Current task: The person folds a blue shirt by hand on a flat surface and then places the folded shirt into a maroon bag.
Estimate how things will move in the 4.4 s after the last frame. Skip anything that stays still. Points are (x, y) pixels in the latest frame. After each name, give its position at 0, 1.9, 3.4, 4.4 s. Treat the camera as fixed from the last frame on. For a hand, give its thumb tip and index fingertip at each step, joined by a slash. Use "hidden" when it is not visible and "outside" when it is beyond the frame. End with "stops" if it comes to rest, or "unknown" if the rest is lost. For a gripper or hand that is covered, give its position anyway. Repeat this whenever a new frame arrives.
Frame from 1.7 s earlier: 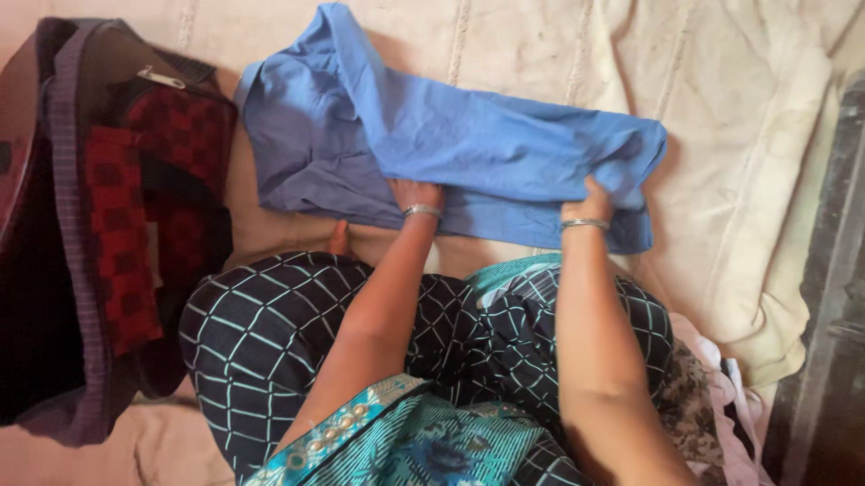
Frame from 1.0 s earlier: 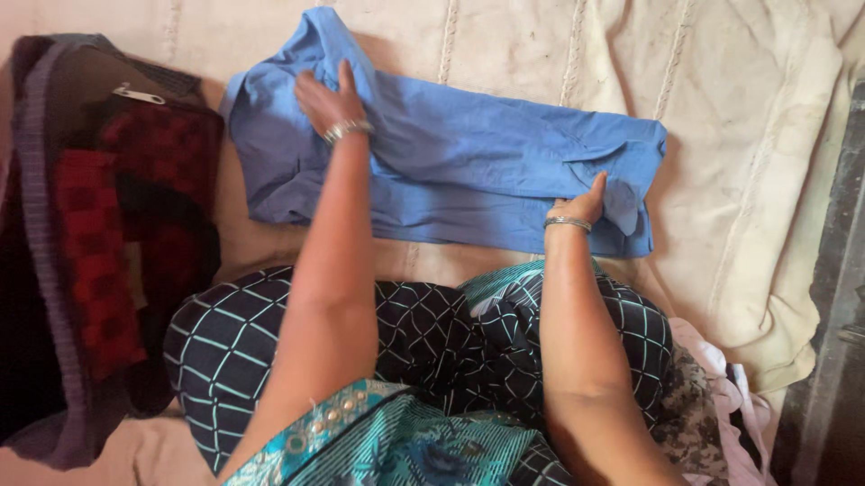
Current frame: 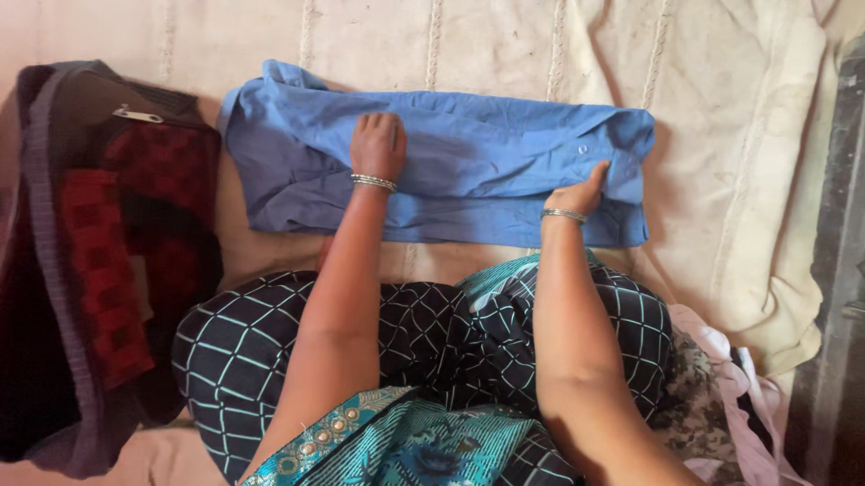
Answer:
blue collared shirt: (435, 165) (417, 154) (427, 162) (415, 150)
left hand: (392, 123)/(386, 116) (317, 58)/(284, 35) (208, 114)/(193, 105) (453, 138)/(433, 99)
right hand: (607, 166)/(599, 158) (455, 154)/(475, 125) stops

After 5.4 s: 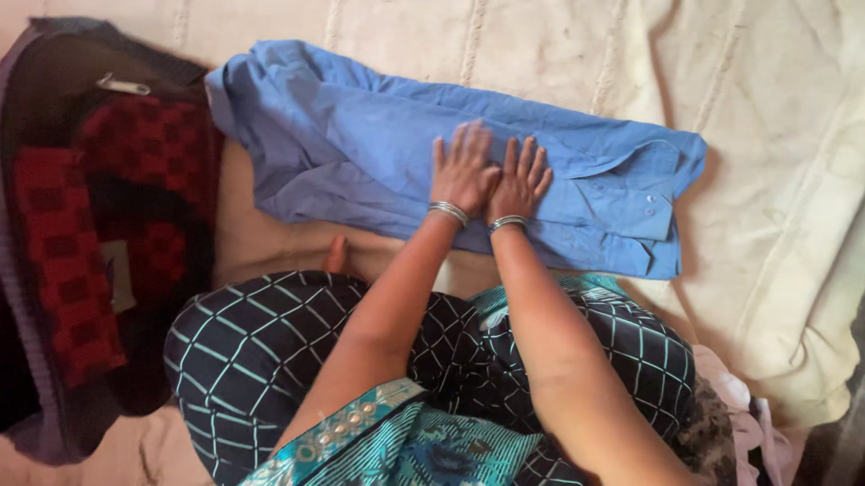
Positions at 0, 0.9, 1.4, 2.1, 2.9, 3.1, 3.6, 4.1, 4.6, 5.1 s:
blue collared shirt: (453, 162) (453, 162) (453, 162) (453, 162) (453, 162) (453, 162) (453, 162) (451, 158) (447, 158) (421, 161)
left hand: (485, 163)/(470, 120) (413, 145)/(378, 114) (410, 145)/(376, 113) (575, 183)/(581, 146) (579, 184)/(571, 141) (579, 181)/(572, 139) (580, 180)/(573, 138) (588, 197)/(586, 151) (591, 213)/(595, 169) (503, 147)/(529, 139)
right hand: (495, 165)/(513, 137) (571, 148)/(617, 130) (645, 169)/(668, 149) (616, 165)/(617, 140) (627, 155)/(668, 125) (622, 152)/(669, 126) (621, 158)/(662, 127) (642, 189)/(666, 183) (637, 201)/(671, 184) (571, 184)/(598, 148)

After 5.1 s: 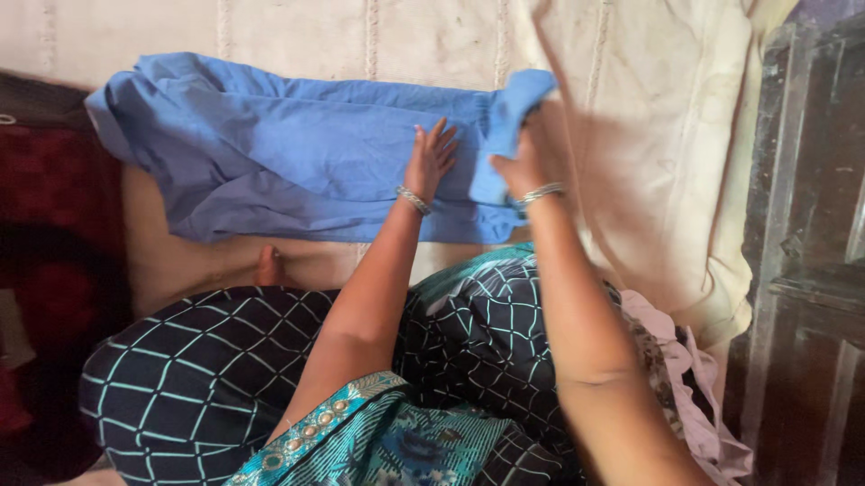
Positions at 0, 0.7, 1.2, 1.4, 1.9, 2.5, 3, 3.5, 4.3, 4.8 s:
blue collared shirt: (331, 155) (321, 159) (300, 153) (303, 150) (305, 143) (302, 149) (301, 139) stops
left hand: (420, 133)/(445, 123) (409, 165)/(404, 139) (344, 131)/(331, 117) (377, 129)/(343, 106) (379, 118)/(365, 112) (357, 141)/(341, 110) (311, 118)/(292, 113) (395, 136)/(379, 101) (414, 136)/(404, 103) (407, 115)/(392, 76)
right hand: (487, 159)/(506, 123) (479, 155)/(488, 143) (419, 154)/(436, 121) (414, 158)/(429, 124) (371, 172)/(374, 155) (370, 187)/(374, 167) (407, 118)/(423, 87) (412, 129)/(425, 96) (419, 132)/(433, 100) (413, 114)/(430, 78)

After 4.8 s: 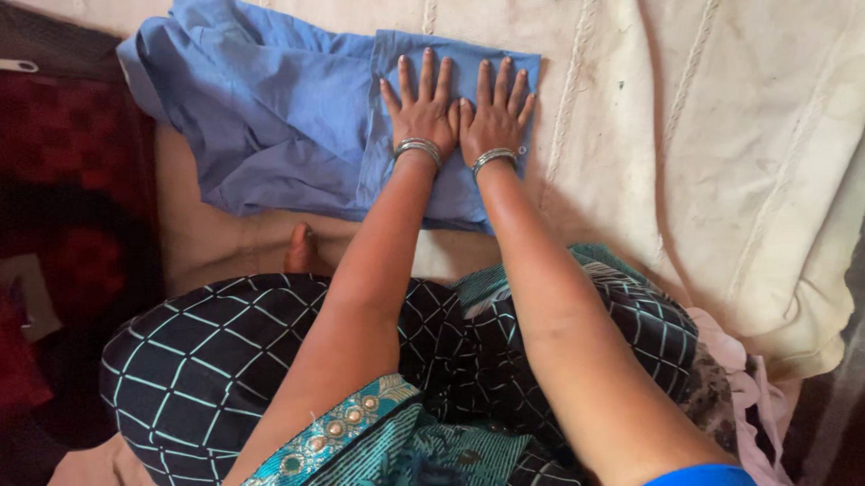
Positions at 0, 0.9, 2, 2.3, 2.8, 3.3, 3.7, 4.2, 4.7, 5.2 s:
blue collared shirt: (338, 119) (338, 119) (338, 119) (338, 119) (399, 150) (401, 130) (401, 130) (401, 130) (398, 128) (402, 118)
left hand: (458, 103)/(445, 59) (461, 99)/(444, 56) (449, 134)/(429, 87) (435, 169)/(410, 125) (473, 199)/(452, 157) (451, 168)/(436, 126) (443, 144)/(415, 99) (372, 184)/(325, 191) (346, 165)/(303, 195) (342, 132)/(331, 131)
right hand: (465, 102)/(488, 62) (466, 99)/(489, 59) (468, 116)/(494, 80) (493, 148)/(545, 129) (543, 157)/(567, 142) (457, 149)/(481, 110) (448, 122)/(474, 83) (420, 170)/(441, 122) (411, 151)/(430, 104) (407, 139)/(421, 98)

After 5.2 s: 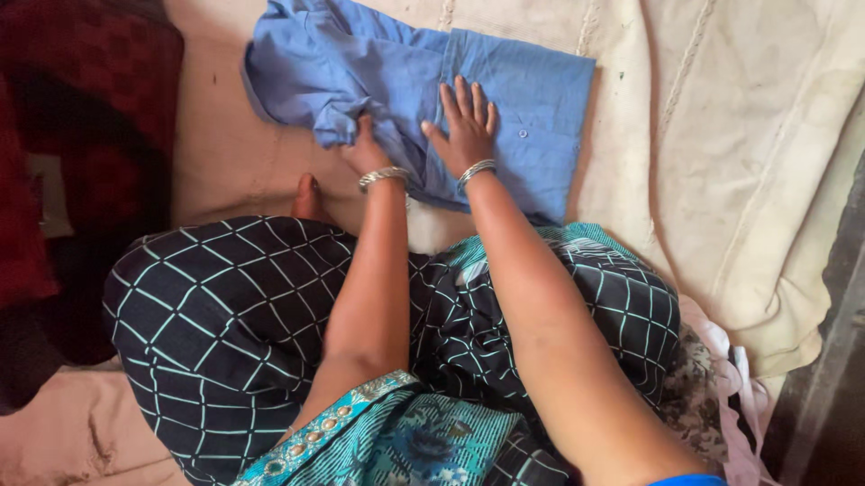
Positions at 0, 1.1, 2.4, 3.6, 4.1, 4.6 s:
blue collared shirt: (426, 108) (505, 114) (486, 101) (468, 138) stops
left hand: (368, 114)/(357, 113) (451, 139)/(430, 136) (453, 145)/(442, 134) (395, 101)/(384, 102) (411, 74)/(385, 62) (410, 113)/(383, 117)
right hand: (430, 126)/(447, 90) (529, 121)/(558, 116) (549, 129)/(561, 98) (511, 131)/(534, 122) (544, 113)/(566, 108) (521, 131)/(539, 135)

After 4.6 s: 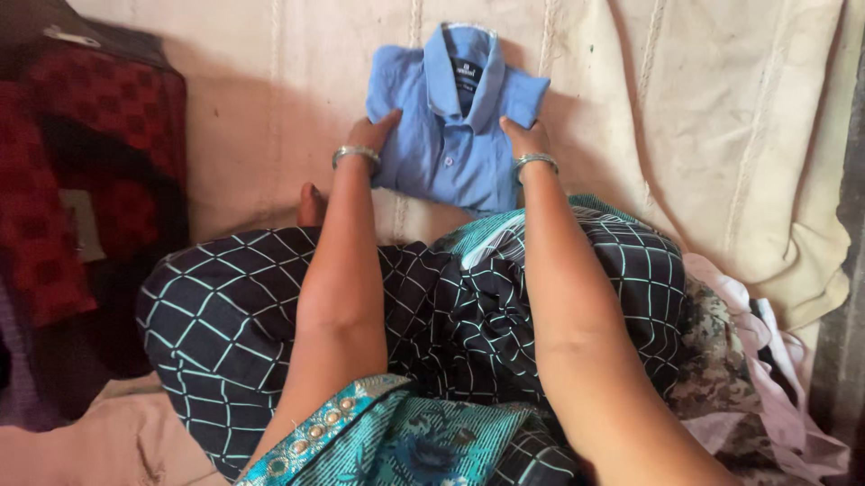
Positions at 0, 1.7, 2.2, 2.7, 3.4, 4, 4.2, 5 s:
left hand: (397, 114)/(375, 123) (446, 153)/(404, 114) (430, 132)/(395, 104) (415, 97)/(398, 71) (408, 94)/(391, 66) (413, 114)/(390, 83) (427, 157)/(398, 124) (436, 95)/(409, 55)
right hand: (504, 116)/(525, 119) outside (534, 81)/(539, 58) (484, 75)/(517, 45) (461, 88)/(474, 47) (464, 127)/(486, 86) (465, 159)/(487, 122) (456, 89)/(473, 51)

